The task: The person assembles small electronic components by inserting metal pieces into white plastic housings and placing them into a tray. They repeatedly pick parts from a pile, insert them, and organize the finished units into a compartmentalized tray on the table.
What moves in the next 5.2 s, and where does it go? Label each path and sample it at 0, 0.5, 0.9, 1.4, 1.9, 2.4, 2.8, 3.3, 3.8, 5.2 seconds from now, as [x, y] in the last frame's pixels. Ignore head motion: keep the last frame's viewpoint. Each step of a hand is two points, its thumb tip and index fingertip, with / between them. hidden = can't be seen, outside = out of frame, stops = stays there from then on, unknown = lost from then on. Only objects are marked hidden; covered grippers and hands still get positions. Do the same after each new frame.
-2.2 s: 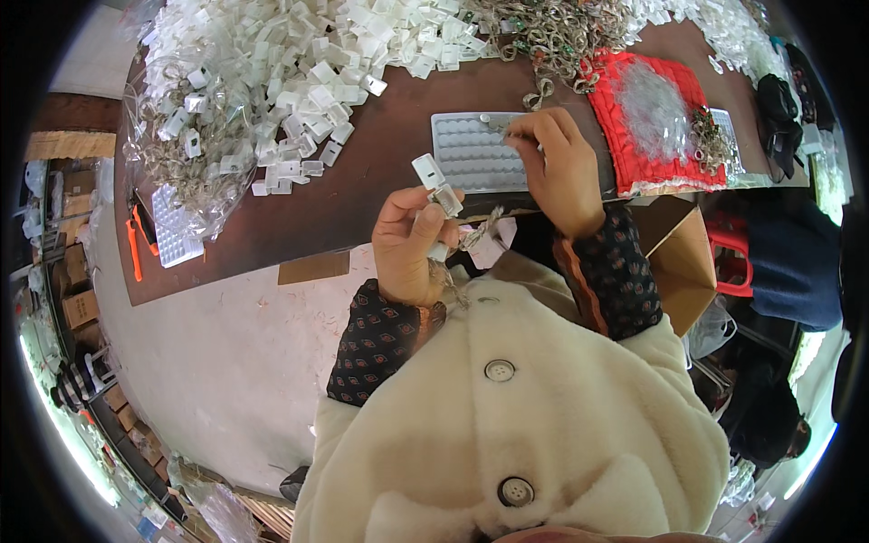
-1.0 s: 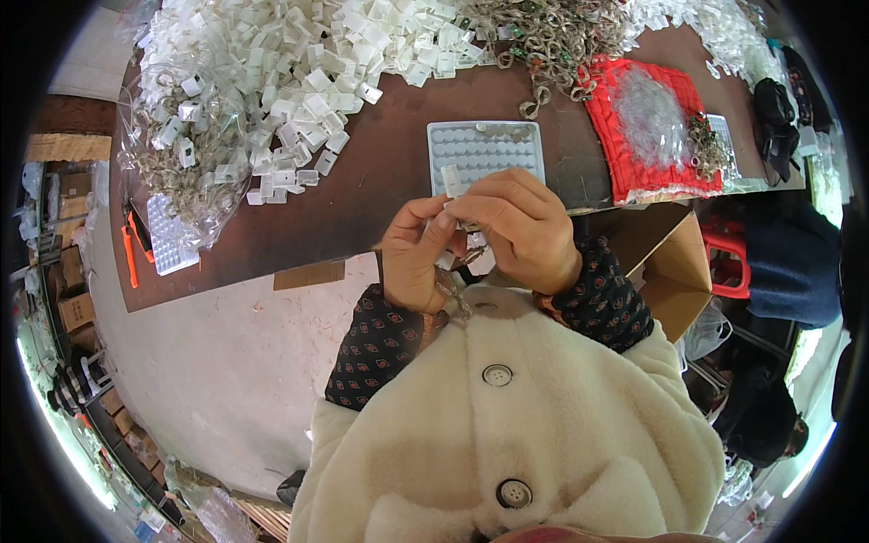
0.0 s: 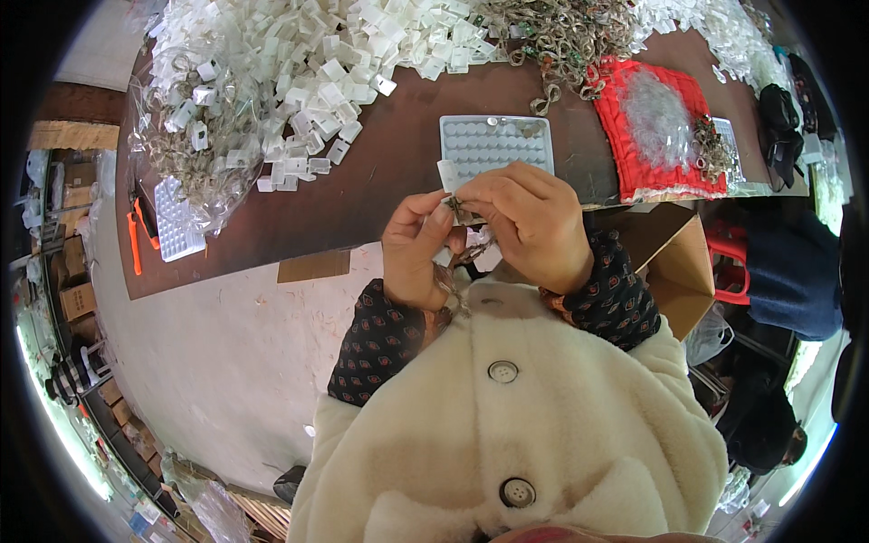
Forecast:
white battery housing with LED wire: [451, 191] [455, 187] [458, 204] [424, 221] [417, 203] [415, 199] [393, 212] [434, 215] [430, 209] [493, 237]
left hand: [435, 211]/[442, 199] [446, 196]/[453, 187] [443, 195]/[453, 185] [390, 215]/[424, 192] [399, 197]/[427, 187] [389, 203]/[416, 191] [352, 220]/[391, 207] [403, 207]/[447, 212] [396, 200]/[436, 197] [482, 234]/[481, 218]
right hand: [479, 202]/[470, 190] [467, 192]/[464, 157] [461, 179]/[464, 171] [445, 236]/[428, 225] [437, 215]/[417, 203] [169, 18]/outside [326, 16]/outside [628, 171]/[630, 161] [620, 149]/[625, 139] [517, 244]/[520, 235]

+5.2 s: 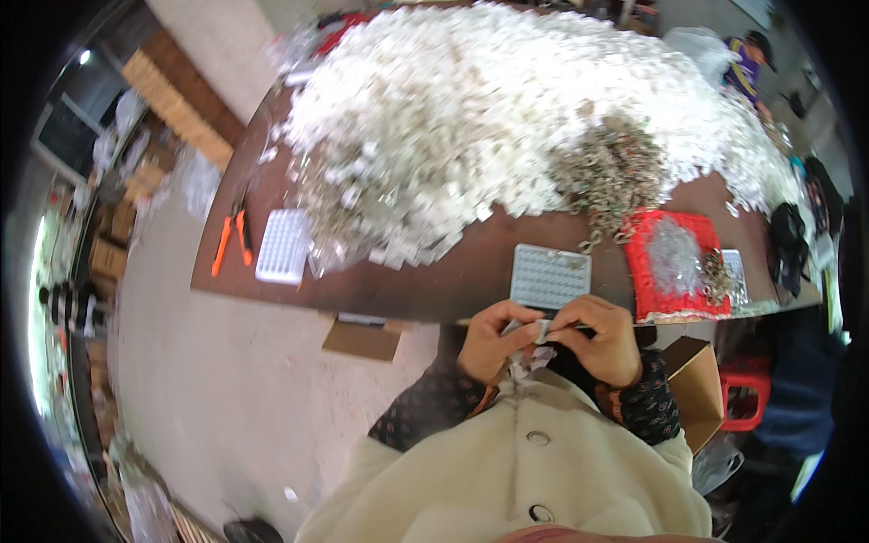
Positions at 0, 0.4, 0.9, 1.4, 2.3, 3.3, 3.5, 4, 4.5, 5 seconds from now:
left hand: [532, 329]/[533, 319] [527, 330]/[528, 323] [364, 169]/[355, 155] [367, 184]/[357, 183] [347, 198]/[332, 168] [317, 231]/[312, 227] [298, 221]/[294, 220] [354, 250]/[343, 242] [411, 274]/[403, 242] [452, 279]/[453, 262]
right hand: [557, 336]/[560, 329] [543, 337]/[549, 329] [541, 325]/[546, 318] [529, 330]/[532, 324] [396, 161]/[415, 154] [329, 119]/[347, 112] [355, 106]/[362, 110] [334, 115]/[347, 105] [567, 201]/[556, 176] [590, 289]/[583, 273]

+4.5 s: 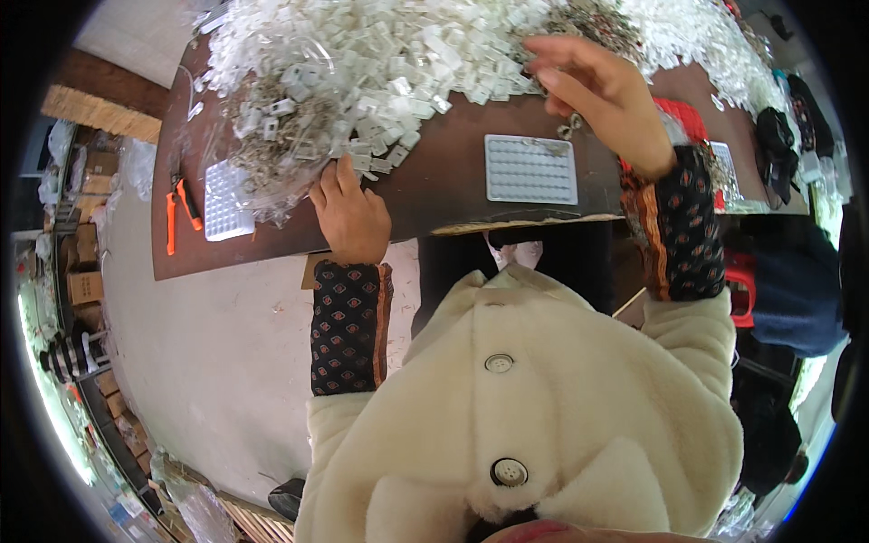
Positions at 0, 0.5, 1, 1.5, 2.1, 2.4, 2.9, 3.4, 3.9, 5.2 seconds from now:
white hinged plastic housing: hidden [402, 162] [410, 160] [495, 203] [496, 195] [526, 165] [516, 176] [515, 178] [500, 171] [484, 187]
coiled LED wire string: [570, 125] [570, 125] [570, 125] [570, 125] [583, 106] [556, 178] [547, 197] [550, 214] [540, 219] [503, 232]
left hand: [370, 190]/[353, 157] [416, 186]/[414, 167] [406, 156]/[400, 155] [501, 203]/[502, 187] [503, 206]/[501, 183] [532, 180]/[533, 158] [524, 193]/[517, 164] [521, 207]/[507, 174] [510, 201]/[487, 180] [473, 206]/[474, 194]
right hand: [542, 79]/[523, 53] [577, 179]/[566, 162] [522, 192]/[515, 164] [545, 181]/[547, 180] [595, 113]/[599, 99] [572, 180]/[570, 159] [558, 188]/[558, 174] [542, 200]/[538, 186] [530, 206]/[527, 186] [555, 155]/[552, 140]

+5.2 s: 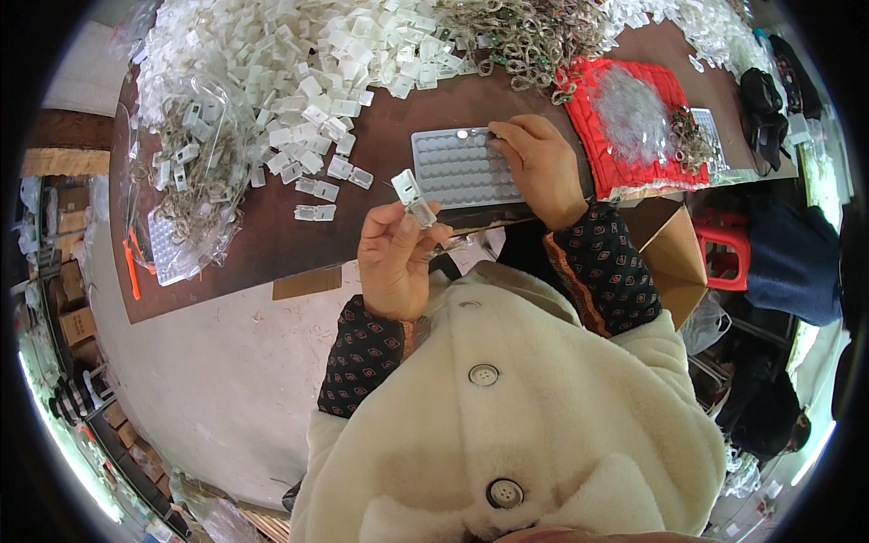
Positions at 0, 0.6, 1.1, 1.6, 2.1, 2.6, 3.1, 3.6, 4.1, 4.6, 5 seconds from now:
white hinged plastic housing: [414, 198] [424, 191] [431, 193] [419, 186] [425, 190] [430, 198] [424, 198] [418, 201] [417, 220] [464, 221] [482, 210]
coiled LED wire string: [441, 247] [453, 234] [453, 249] [437, 238] [441, 244] [447, 255] [441, 257] [419, 265] [427, 268] [485, 267] [482, 253]
left hand: [403, 224]/[404, 208] [408, 214]/[412, 197] [419, 219]/[417, 201] [405, 208]/[411, 193] [410, 216]/[409, 198] [416, 225]/[414, 207] [410, 220]/[412, 209] [402, 222]/[408, 211] [390, 219]/[418, 197] [434, 216]/[460, 215] [461, 210]/[472, 213]
right hand: [502, 143]/[497, 126] [481, 159]/[474, 147] [462, 212]/[442, 195] [481, 137]/[475, 121] [460, 191]/[447, 175] [445, 208]/[445, 197] [443, 221]/[436, 206] [432, 194]/[427, 168] [437, 236]/[420, 225] [530, 215]/[526, 192] [603, 151]/[607, 142]

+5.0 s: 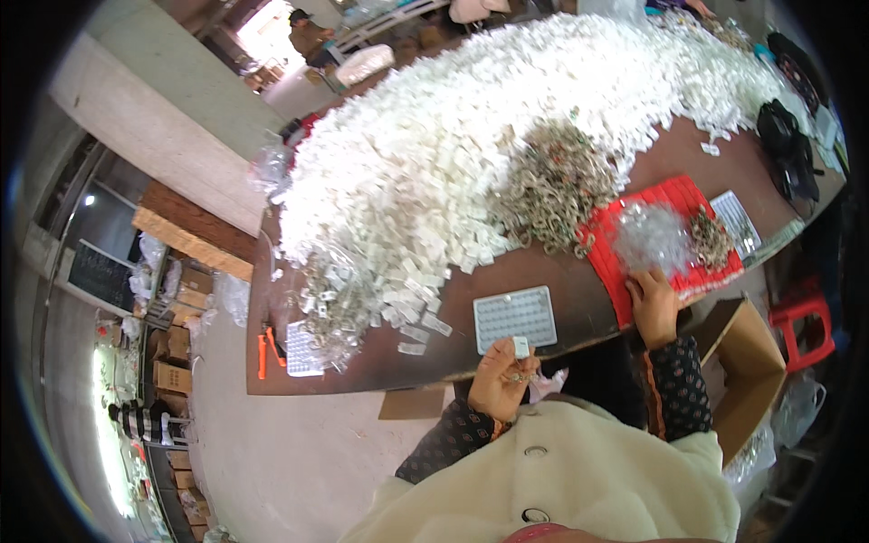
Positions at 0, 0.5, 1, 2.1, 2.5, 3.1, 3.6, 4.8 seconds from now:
white hinged plastic housing: [411, 349] [411, 349] [411, 349] [413, 346] [448, 373] [463, 355] [488, 329] [444, 360]
coiled LED wire string: hidden hidden hidden hidden hidden [522, 194] [514, 306] [496, 367]
left hand: [505, 348]/[515, 350] [505, 349]/[516, 349] [494, 355]/[503, 343] [404, 386]/[415, 381] [433, 378]/[450, 373] [455, 363]/[464, 354] [478, 341]/[491, 331] [468, 358]/[457, 357]
right hand: [631, 282]/[633, 273] [629, 280]/[631, 275] [518, 352]/[515, 347] [436, 349]/[425, 345] [475, 363]/[458, 356] [518, 196]/[521, 184] [535, 293]/[534, 285] [506, 359]/[501, 352]

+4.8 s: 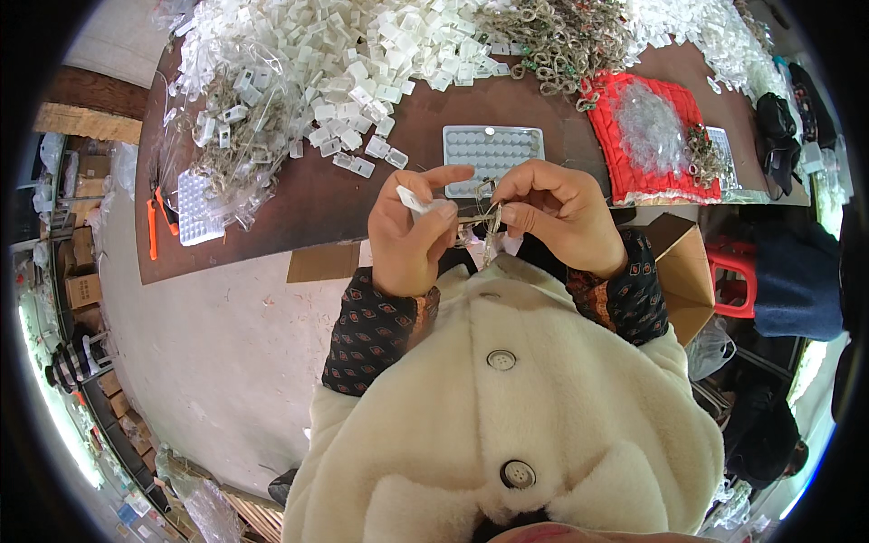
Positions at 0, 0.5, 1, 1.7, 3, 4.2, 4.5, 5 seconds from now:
white hinged plastic housing: [414, 204] [400, 215] [403, 222] [382, 243] [392, 228] [403, 186] [407, 185] [403, 164]
coiled LED wire string: [489, 220] [468, 196] [462, 195] [445, 212] [462, 215] [474, 202] [498, 187] [484, 185]
left hand: [451, 203]/[432, 199] [421, 188]/[421, 169] [446, 201]/[448, 185] [431, 206]/[429, 206] [445, 227]/[452, 205] [429, 202]/[452, 197] [382, 199]/[392, 176] [399, 192]/[391, 169]
right hand: [505, 210]/[498, 199] [507, 201]/[510, 191] [495, 206]/[495, 194] [468, 234]/[462, 229] [488, 217]/[475, 204] [491, 206]/[483, 188] [504, 199]/[496, 182] [494, 198]/[487, 180]

